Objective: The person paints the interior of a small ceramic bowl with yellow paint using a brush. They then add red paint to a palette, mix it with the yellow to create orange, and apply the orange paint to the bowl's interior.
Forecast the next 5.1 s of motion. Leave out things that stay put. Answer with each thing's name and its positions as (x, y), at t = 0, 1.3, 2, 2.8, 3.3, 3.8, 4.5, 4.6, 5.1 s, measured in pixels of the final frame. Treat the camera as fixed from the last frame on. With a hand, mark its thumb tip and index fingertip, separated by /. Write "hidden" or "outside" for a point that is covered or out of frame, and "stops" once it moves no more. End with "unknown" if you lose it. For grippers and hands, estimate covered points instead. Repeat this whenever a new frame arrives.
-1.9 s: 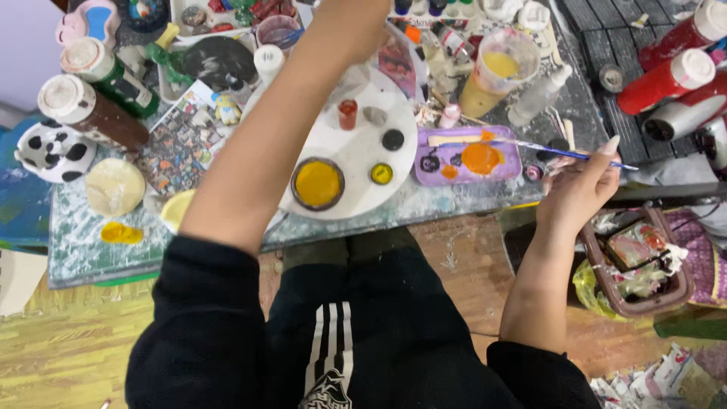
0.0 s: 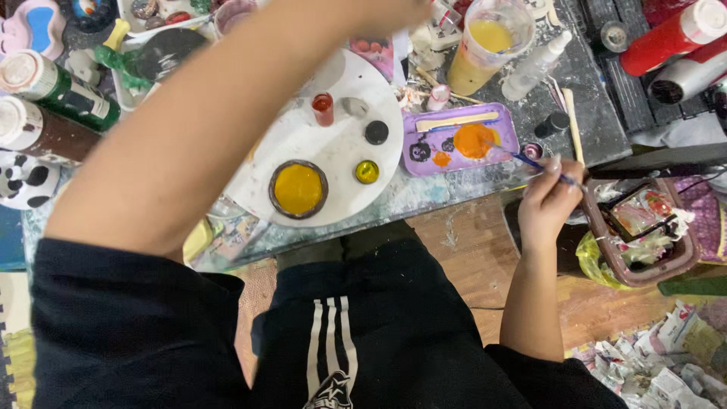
small brown bowl with yellow-orange interior: (298, 189) (298, 189) (298, 189) (298, 189) (298, 189) (298, 189) (304, 184) (308, 184) (387, 204)
blue-handled paintbrush: (538, 166) (515, 169) (520, 164) (525, 168) (530, 161) (518, 145) (569, 135) (562, 141) (444, 155)
right hand: (554, 160)/(547, 165) (528, 162)/(524, 167) (533, 162)/(524, 167) (542, 159)/(532, 167) (546, 155)/(537, 163) (528, 134)/(529, 152) (604, 134)/(580, 136) (594, 147)/(575, 146) (477, 187)/(454, 183)

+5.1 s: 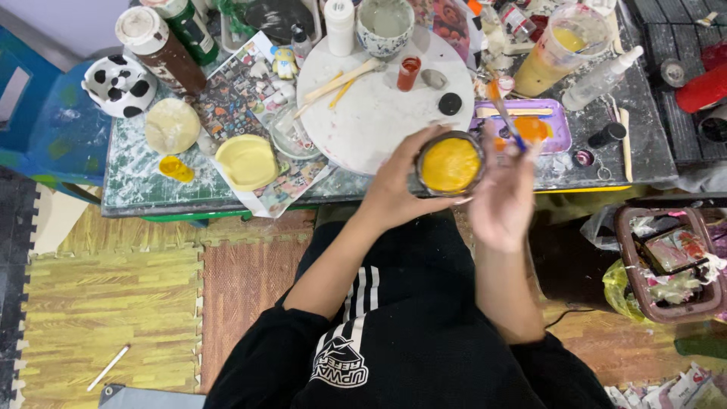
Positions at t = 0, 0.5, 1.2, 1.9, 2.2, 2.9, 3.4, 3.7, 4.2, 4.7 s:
small brown bowl with yellow-orange interior: (449, 164) (443, 165) (422, 161) (418, 168) stops
blue-handled paintbrush: (511, 127) (471, 107) (581, 155) (510, 196) (524, 200) (509, 209) (516, 210) (508, 213) (502, 200) (487, 209)
left hand: (452, 205)/(431, 130) (408, 157)/(427, 119) (390, 136)/(433, 106) (394, 138)/(437, 121) stops
right hand: (536, 160)/(515, 154) (488, 142)/(470, 129) (606, 182)/(577, 179) (528, 193)/(536, 195) (528, 193)/(541, 193) (517, 202)/(530, 204) (512, 205)/(525, 204) (504, 205)/(518, 205) (500, 202)/(517, 203) (492, 207)/(509, 208)

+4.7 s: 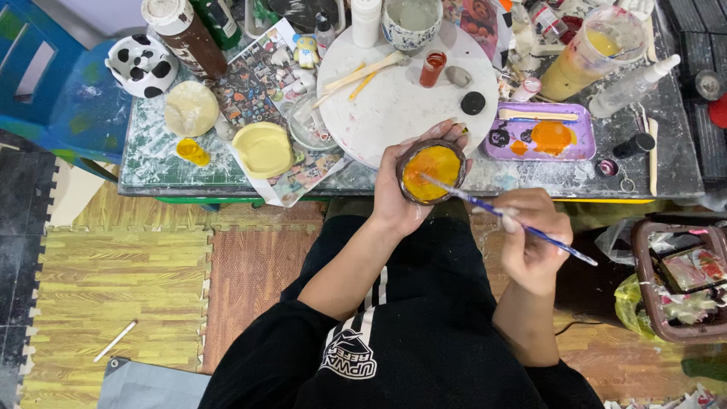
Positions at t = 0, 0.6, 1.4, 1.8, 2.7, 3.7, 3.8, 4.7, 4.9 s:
small brown bowl with yellow-orange interior: (431, 172) (427, 167) (424, 166) stops
blue-handled paintbrush: (503, 216) (508, 222) (508, 232) (516, 219) (526, 209) (536, 207) (528, 222) (502, 235) (490, 236)
left hand: (407, 142)/(450, 123) (402, 141)/(439, 120) (399, 141)/(436, 119) (398, 141)/(436, 119) (395, 140)/(433, 118) stops
right hand: (508, 214)/(526, 216) (514, 228)/(519, 230) (508, 216)/(499, 225) (519, 217)/(525, 222) (547, 204)/(546, 211) (541, 202)/(549, 206) (531, 214)/(539, 217) (504, 221)/(503, 230) (500, 221)/(501, 228)

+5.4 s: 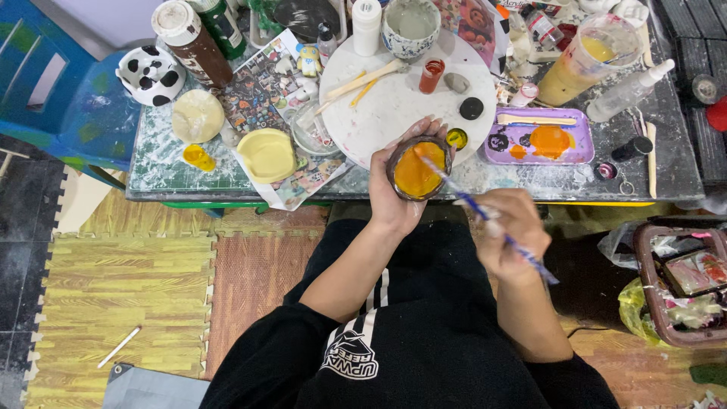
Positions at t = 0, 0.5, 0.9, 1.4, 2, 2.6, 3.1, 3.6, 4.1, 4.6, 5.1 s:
small brown bowl with yellow-orange interior: (419, 168) (418, 170) (417, 170) (413, 167) (416, 168) (404, 162) (406, 159) (406, 160) (414, 160) (426, 174) (426, 174)
blue-handled paintbrush: (485, 216) (484, 219) (482, 225) (492, 236) (494, 233) (649, 175) (600, 169) (592, 163) (639, 188) (534, 195) (529, 197)
left hand: (390, 146)/(426, 121) (389, 147)/(425, 121) (389, 146)/(425, 121) (385, 145)/(420, 118) (387, 144)/(424, 120) (377, 140)/(410, 116) (381, 138)/(411, 113) (382, 137)/(414, 113) (389, 136)/(424, 113) (405, 143)/(445, 126) (403, 144)/(443, 127)
right hand: (484, 217)/(486, 222) (482, 219)/(484, 218) (480, 222)/(487, 223) (494, 220)/(497, 230) (494, 225)/(502, 235) (672, 188)/(662, 190) (603, 157)/(602, 169) (604, 150)/(601, 166) (652, 173)/(634, 185) (543, 181)/(542, 191) (528, 187)/(536, 195)

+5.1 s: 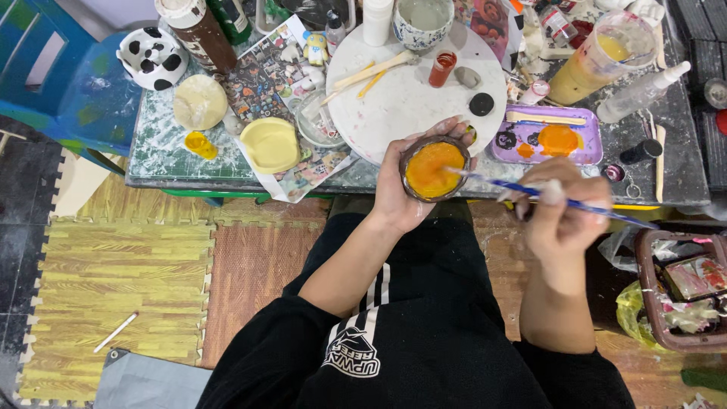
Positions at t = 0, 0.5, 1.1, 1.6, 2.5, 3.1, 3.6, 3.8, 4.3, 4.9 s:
small brown bowl with yellow-orange interior: (435, 169) (437, 171) (438, 173) (433, 169) (433, 167) (426, 165) stops
blue-handled paintbrush: (543, 197) (526, 197) (534, 193) (551, 209) (511, 223) (500, 236) (506, 242) (512, 228) (499, 239) (546, 199)
left hand: (413, 138)/(455, 122) (415, 141)/(459, 124) (416, 142)/(458, 125) (408, 140)/(449, 121) (404, 144)/(441, 120) (398, 142)/(432, 116) (395, 141)/(429, 114) (396, 141)/(429, 114) (393, 139)/(429, 113) (396, 140)/(433, 117)
right hand: (543, 186)/(551, 194) (522, 189)/(530, 191) (531, 181)/(531, 191) (554, 192)/(562, 195) (518, 216)/(518, 221) (493, 228)/(509, 235) (496, 235)/(509, 238) (502, 223)/(513, 230) (498, 228)/(506, 231) (560, 187)/(555, 195)

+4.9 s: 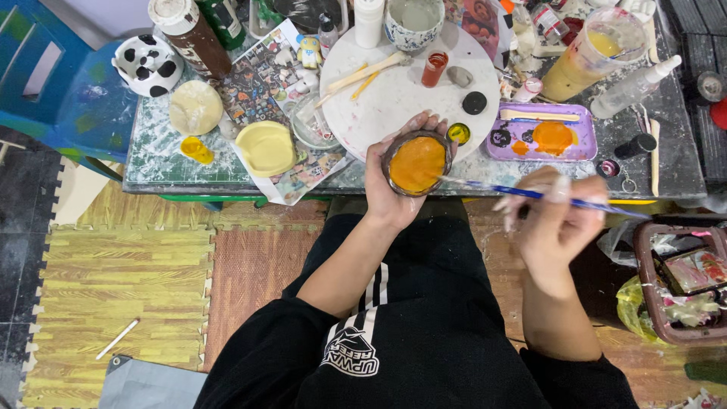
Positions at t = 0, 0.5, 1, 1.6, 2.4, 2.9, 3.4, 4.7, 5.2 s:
blue-handled paintbrush: (538, 195) (533, 200) (527, 197) (499, 233) (508, 212) (497, 225) (506, 227) (532, 192) (513, 220)
right hand: (552, 184)/(547, 191) (531, 183)/(536, 194) (535, 179)/(538, 190) (500, 238)/(509, 238) (504, 214)/(513, 219) (493, 213)/(505, 228) (504, 215)/(514, 234) (524, 181)/(532, 192) (503, 214)/(511, 219)

